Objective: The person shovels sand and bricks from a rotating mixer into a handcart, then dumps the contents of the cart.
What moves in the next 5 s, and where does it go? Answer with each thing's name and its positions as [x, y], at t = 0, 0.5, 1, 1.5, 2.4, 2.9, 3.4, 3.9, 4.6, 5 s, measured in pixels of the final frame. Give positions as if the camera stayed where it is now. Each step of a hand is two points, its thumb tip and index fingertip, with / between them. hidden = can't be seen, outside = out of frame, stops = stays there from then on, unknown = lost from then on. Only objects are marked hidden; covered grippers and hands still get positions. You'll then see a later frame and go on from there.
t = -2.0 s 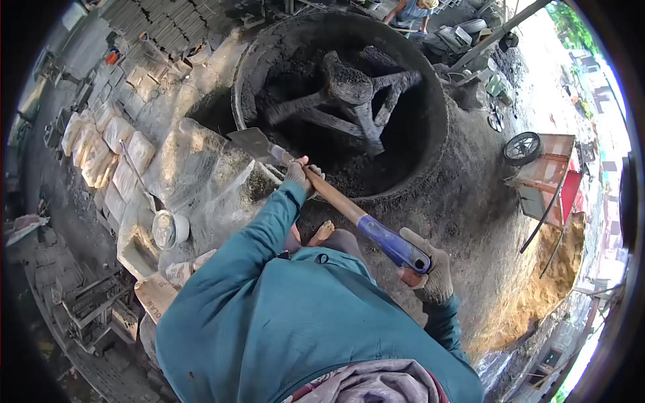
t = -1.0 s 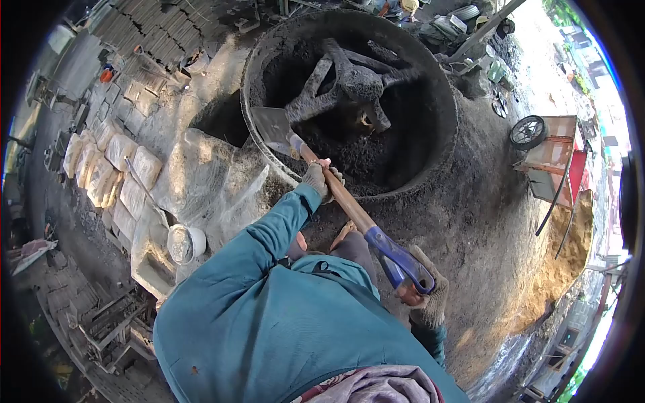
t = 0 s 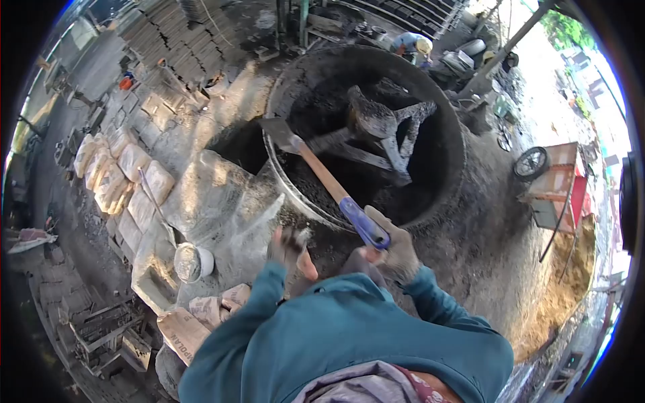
wooden shovel with blue handle: [317, 167] [336, 259] [267, 286] [248, 254] [314, 181] [298, 176] [279, 163] [278, 148] [302, 149] [316, 152]
left hand: [278, 227]/[287, 233] [269, 239]/[282, 243] [219, 286]/[230, 289] [207, 250]/[213, 255] [300, 148]/[302, 154] [292, 153]/[297, 155] [274, 138]/[276, 141] [272, 123]/[276, 126] [293, 128]/[298, 132] [307, 133]/[311, 138]
right hand: [362, 251]/[373, 206] [446, 252]/[443, 242] [370, 234]/[375, 224] [355, 217]/[359, 210] [391, 263]/[380, 259] [356, 268]/[352, 265] [327, 242]/[340, 245] [333, 233]/[340, 235] [383, 215]/[391, 216] [409, 203]/[416, 204]

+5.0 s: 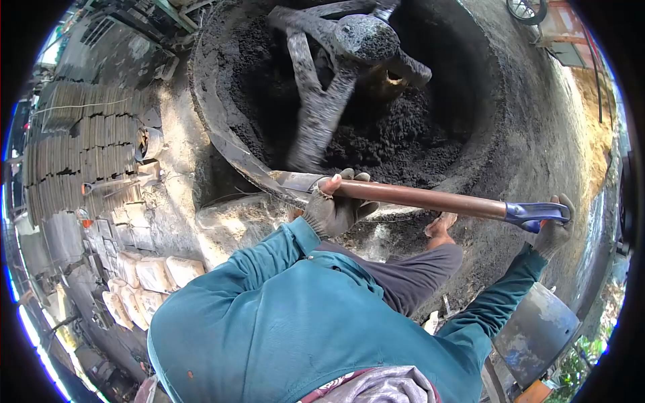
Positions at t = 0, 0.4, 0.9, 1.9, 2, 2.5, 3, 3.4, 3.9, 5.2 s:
wooden shovel with blue handle: [381, 192] [301, 123] [330, 173] [343, 185] [344, 186] [258, 96] [285, 147] [341, 201] [366, 192] [334, 257]
left hand: [340, 174]/[350, 173] [298, 120]/[316, 125] [327, 153]/[336, 163] [330, 167]/[330, 168] [331, 168]/[333, 167] [267, 95]/[281, 102] [254, 118]/[269, 122] [318, 183]/[325, 179] [346, 178]/[354, 171] [314, 224]/[326, 224]
right hand: [556, 200]/[562, 196] [398, 100]/[401, 94] [475, 226]/[478, 217] [477, 230]/[491, 219] [483, 226]/[493, 218] [317, 121]/[324, 115] [415, 223]/[423, 216] [499, 244]/[507, 243] [523, 212]/[528, 208] [419, 359]/[429, 355]

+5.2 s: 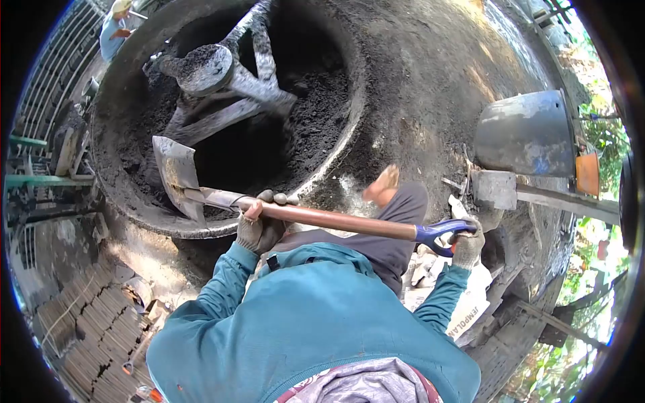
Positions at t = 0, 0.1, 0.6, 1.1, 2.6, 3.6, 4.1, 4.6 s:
wooden shovel with blue handle: [302, 216] [307, 218] [378, 188] [454, 136] [534, 17] outside outside outside
left hand: [258, 202]/[268, 196] [267, 206]/[278, 199] [385, 167]/[389, 168] [458, 109]/[456, 111] [532, 38]/[530, 26] [534, 4]/outside outside [461, 12]/[459, 7]
right hand: [460, 228]/[464, 218] [461, 236]/[464, 226] [478, 262]/[482, 252] [517, 199]/[519, 194] unknown

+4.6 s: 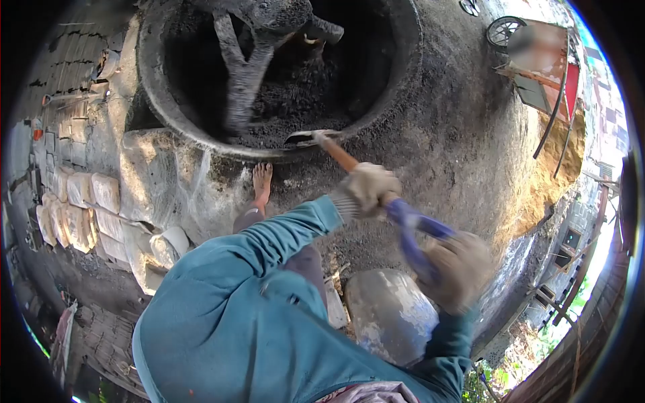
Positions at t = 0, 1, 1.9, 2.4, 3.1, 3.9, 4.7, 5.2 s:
wooden shovel with blue handle: [353, 167] [281, 207] [279, 219] [209, 143] [403, 207] [480, 130] [545, 139] [576, 93]
left hand: [389, 202]/[391, 196] [313, 245]/[318, 239] [326, 275]/[337, 267] [223, 173]/[226, 166] [371, 155]/[366, 162] [460, 116]/[462, 125] [535, 152]/[538, 146] [579, 103]/[581, 96]
right hand: [421, 255]/[430, 258] [359, 311]/[369, 300] [389, 342]/[406, 328] [224, 194]/[229, 185] [502, 314]/[508, 310] [545, 198]/[550, 193] [592, 175]/[596, 168] unknown

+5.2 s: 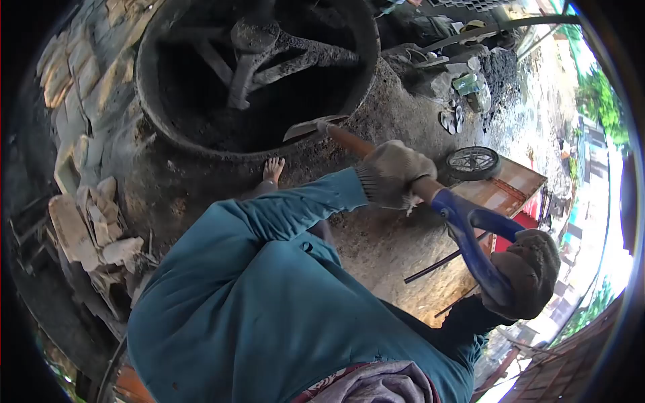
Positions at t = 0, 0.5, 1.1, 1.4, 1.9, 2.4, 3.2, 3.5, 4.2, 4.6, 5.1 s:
wooden shovel with blue handle: [371, 153] [348, 108] [391, 125] [427, 128] [470, 114] [406, 89] [451, 104] [460, 96] [431, 66] [423, 66] [451, 95]
left hand: [417, 195]/[426, 183] [374, 132]/[370, 122] [392, 127]/[390, 130] [444, 135]/[442, 138] [487, 126]/[486, 132] [406, 93]/[410, 99] [442, 101]/[441, 104] [452, 92]/[451, 95] [431, 73]/[432, 80] [403, 86]/[410, 96] [443, 88]/[442, 90]
right hand: [486, 266]/[506, 255] [396, 137]/[395, 131] [468, 148]/[472, 136] [523, 183]/[522, 169] [552, 192]/[554, 181] [450, 94]/[451, 91] [526, 158]/[522, 161] [528, 160]/[524, 163] [484, 88]/[480, 87] [453, 89]/[451, 85] [518, 161]/[516, 161]

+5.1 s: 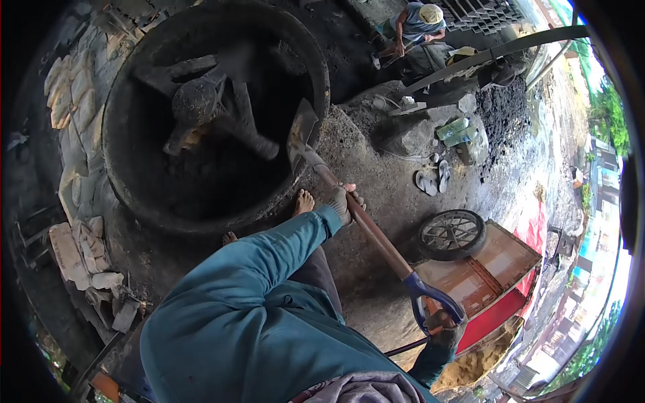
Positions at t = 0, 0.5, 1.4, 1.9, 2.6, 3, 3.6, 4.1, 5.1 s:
wooden shovel with blue handle: [353, 207] [366, 172] [321, 139] [356, 199] [367, 149] [335, 128] [305, 202] [292, 320] [344, 376]
left hand: [353, 187]/[350, 191] [368, 143]/[364, 150] [299, 193]/[287, 180] [399, 237]/[398, 226] [413, 205]/[418, 192] [374, 159]/[379, 148] [281, 198]/[293, 209] [286, 278]/[284, 284] outside
right hand: [443, 313]/[446, 305] [447, 315]/[450, 304] [384, 172]/[385, 164] [486, 326]/[488, 304] [478, 311]/[476, 288] [438, 194]/[433, 190] [355, 237]/[363, 229] [347, 388]/[357, 386] [256, 386]/[257, 383]

